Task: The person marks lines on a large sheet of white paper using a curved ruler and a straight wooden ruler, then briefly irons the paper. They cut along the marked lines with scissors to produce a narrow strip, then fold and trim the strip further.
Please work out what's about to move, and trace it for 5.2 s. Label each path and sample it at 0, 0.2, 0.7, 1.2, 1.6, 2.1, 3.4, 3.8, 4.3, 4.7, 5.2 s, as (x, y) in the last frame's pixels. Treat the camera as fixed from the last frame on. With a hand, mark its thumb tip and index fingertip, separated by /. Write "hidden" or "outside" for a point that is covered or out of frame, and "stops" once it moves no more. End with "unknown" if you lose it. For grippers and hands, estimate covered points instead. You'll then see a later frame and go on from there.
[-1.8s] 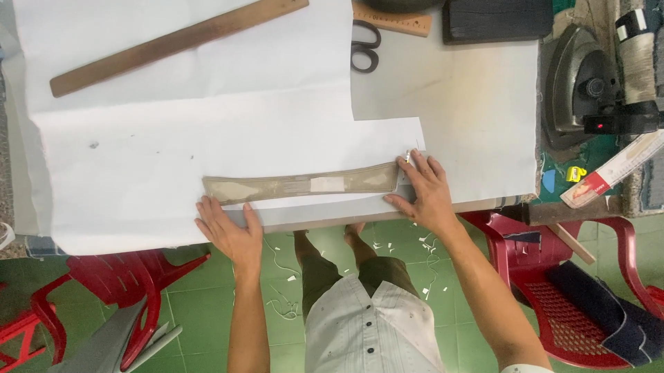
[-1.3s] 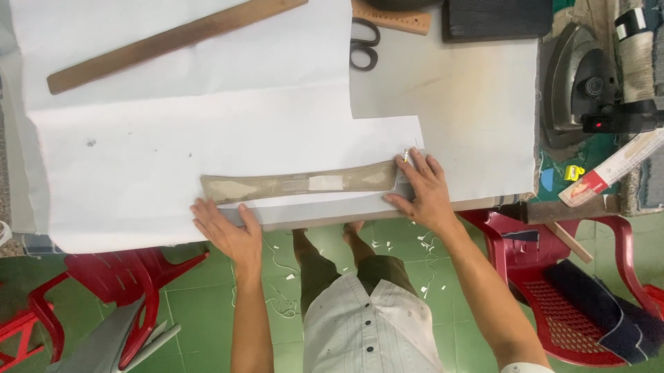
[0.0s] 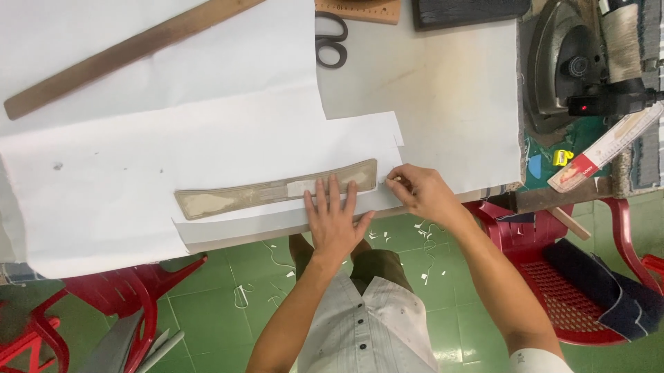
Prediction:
long straight wooden ruler: (139, 46) (139, 46) (139, 46) (139, 46) (139, 46) (139, 46) (139, 46) (139, 46) (139, 46) (138, 50) (76, 189)
short yellow pencil: (391, 180) (387, 180) (385, 110) (284, 181) (276, 181) (388, 186) (277, 213) (342, 207) (430, 198) (405, 180) (289, 175)
left hand: (373, 214)/(354, 182) (374, 212)/(355, 179) (372, 206)/(353, 178) (361, 206)/(349, 187) (351, 202)/(340, 201) (319, 184)/(352, 175) (293, 175)/(352, 173) (292, 179)/(354, 175) (297, 179)/(349, 176) (204, 34)/(191, 6) (117, 168)/(139, 153)
right hand: (391, 186)/(388, 180) (387, 183)/(384, 181) (388, 113)/(388, 109) (293, 179)/(289, 175) (284, 183)/(284, 184) (393, 194)/(389, 186) (271, 215)/(271, 210) (257, 221)/(260, 223) (433, 203)/(432, 199) (405, 190)/(408, 184) (289, 186)/(285, 178)

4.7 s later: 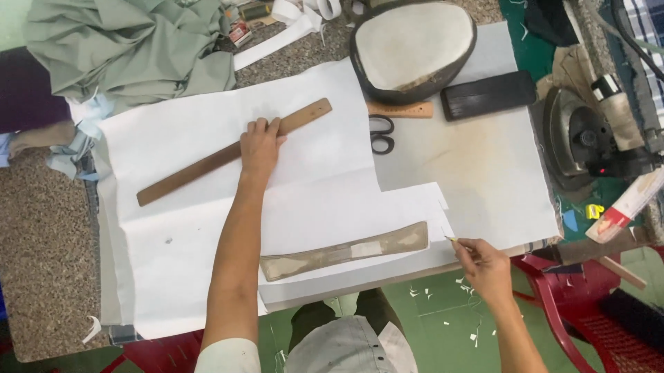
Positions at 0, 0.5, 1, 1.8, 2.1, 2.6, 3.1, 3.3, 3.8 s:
long straight wooden ruler: (234, 151) (196, 259) (165, 299) (167, 297) (166, 297) (165, 288) (150, 273) stops
short yellow pencil: (453, 240) (357, 241) (291, 249) (260, 292) (259, 289) (311, 247) (368, 201) stops
left hand: (284, 137)/(276, 119) (228, 243)/(246, 231) (213, 296)/(216, 283) (214, 294)/(216, 282) (214, 294)/(217, 282) (210, 284)/(212, 271) (318, 292)/(296, 274) (315, 287)/(291, 269) (316, 282)/(283, 270)
right hand: (455, 250)/(457, 244) (357, 251)/(353, 244) (273, 274)/(286, 252) (264, 298)/(259, 293) (262, 297)/(258, 291) (268, 297)/(266, 294) (363, 255)/(365, 204) (362, 253)/(370, 202) (358, 253)/(370, 201)

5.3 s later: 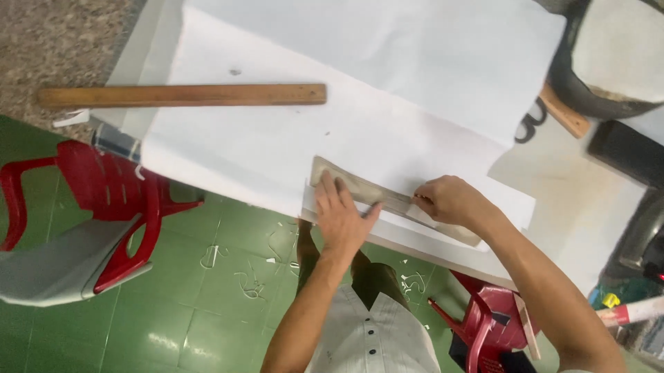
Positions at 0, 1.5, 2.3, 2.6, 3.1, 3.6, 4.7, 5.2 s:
curved beige ruler template: (396, 203) (403, 208) (402, 207) (400, 194) (358, 138) (356, 134) (436, 188) (434, 188)
short yellow pencil: (418, 197) (345, 209) (432, 247) (462, 260) (407, 216) (417, 219) (528, 226) (526, 226)
left hand: (382, 206)/(340, 177) (338, 191)/(374, 193) (346, 187)/(378, 197) (362, 211)/(372, 183) (327, 179)/(322, 156) (325, 179)/(319, 155) (414, 195)/(422, 170) (424, 218)/(411, 182)
right hand: (420, 201)/(424, 205) (344, 216)/(345, 208) (391, 224)/(390, 218) (457, 269)/(464, 262) (405, 224)/(406, 217) (413, 228)/(413, 223) (504, 241)/(519, 220) (502, 238)/(518, 219)

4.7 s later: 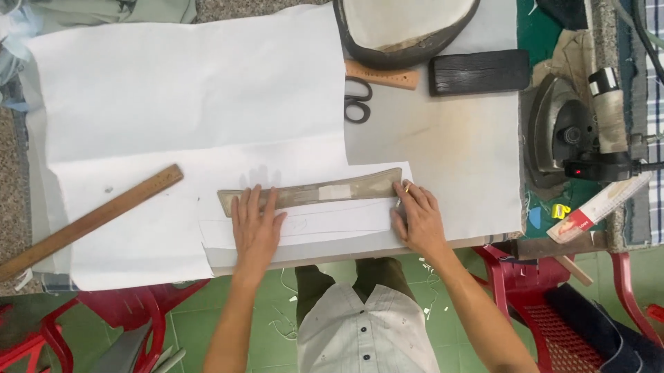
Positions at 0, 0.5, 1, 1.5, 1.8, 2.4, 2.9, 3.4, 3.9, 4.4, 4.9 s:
short yellow pencil: (407, 188) (407, 188) (445, 190) (411, 189) (408, 184) (395, 183) (400, 184) (412, 186) (417, 122) (296, 179) (470, 154)
left hand: (283, 212)/(276, 189) (310, 225)/(279, 202) (351, 230)/(331, 203) (403, 223)/(387, 190) (402, 221)/(388, 188) (268, 219)/(236, 207) (282, 222)/(247, 206) (399, 209)/(386, 187) (396, 208)/(387, 186) (388, 203)/(381, 187) (364, 209)/(383, 185)
right hand: (394, 210)/(396, 186) (393, 208)/(396, 185) (443, 191)/(439, 186) (412, 190)/(411, 189) (408, 188)/(408, 187) (386, 205)/(388, 186) (391, 205)/(395, 186) (412, 185)/(411, 184) (412, 123)/(413, 121) (300, 180)/(300, 181) (498, 161)/(474, 154)

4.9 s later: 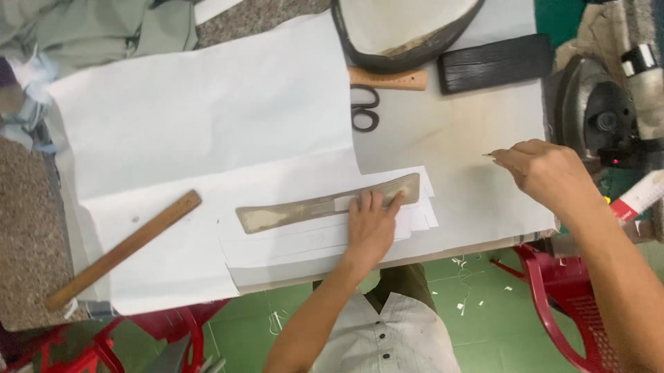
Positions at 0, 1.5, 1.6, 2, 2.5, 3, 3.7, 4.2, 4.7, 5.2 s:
curved beige ruler template: (329, 205) (325, 205) (325, 205) (316, 207) (314, 207) (308, 208) (308, 208) (332, 203) (325, 204) (322, 204)
long straight wooden ruler: (126, 250) (126, 250) (126, 250) (136, 246) (147, 235) (149, 235) (152, 235) (107, 238) stops
short yellow pencil: (491, 155) (378, 222) (341, 229) (262, 206) (268, 206) (231, 241) (329, 211) (408, 187) (402, 187) (400, 187)
left hand: (382, 220)/(400, 193) (302, 225)/(306, 213) (216, 218)/(205, 201) (194, 241)/(188, 227) (206, 238)/(209, 224) (206, 237)/(211, 224) (206, 236)/(211, 222) (245, 249)/(228, 234) (292, 241)/(268, 221) (296, 240)/(265, 219)
right hand: (522, 161)/(495, 156) (375, 229)/(378, 222) (338, 235)/(340, 230) (247, 224)/(257, 212) (248, 224)/(262, 210) (234, 249)/(232, 242) (235, 247)/(234, 245) (387, 210)/(399, 189) (393, 211)/(395, 192) (395, 210)/(393, 194)

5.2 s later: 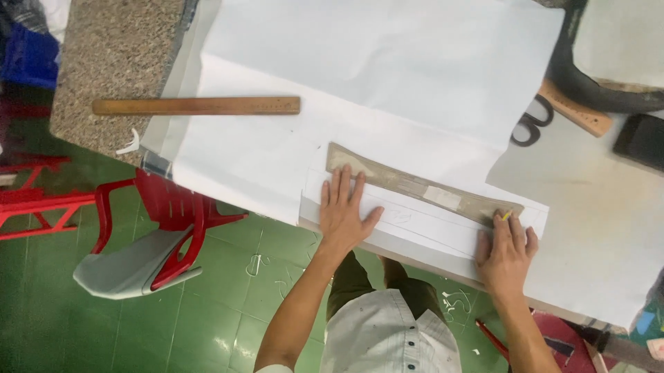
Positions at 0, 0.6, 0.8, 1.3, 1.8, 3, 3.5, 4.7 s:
curved beige ruler template: (419, 190) (416, 188) (416, 188) (414, 187) (402, 187) (409, 182) (418, 187) (428, 84)
short yellow pencil: (506, 214) (485, 194) (493, 188) (433, 172) (293, 129) (366, 156) (333, 179) (448, 213)
left hand: (382, 209)/(362, 173) (380, 208)/(362, 173) (379, 206)/(361, 174) (380, 186)/(360, 176) (375, 180)/(354, 171) (348, 171)/(353, 173) (353, 168)/(380, 177) (289, 112)/(285, 97)
right hand: (485, 233)/(496, 218) (463, 212)/(474, 197) (477, 208)/(481, 194) (436, 176)/(436, 174) (293, 132)/(297, 133) (368, 160)/(368, 153) (328, 181)/(331, 177) (450, 223)/(448, 215)

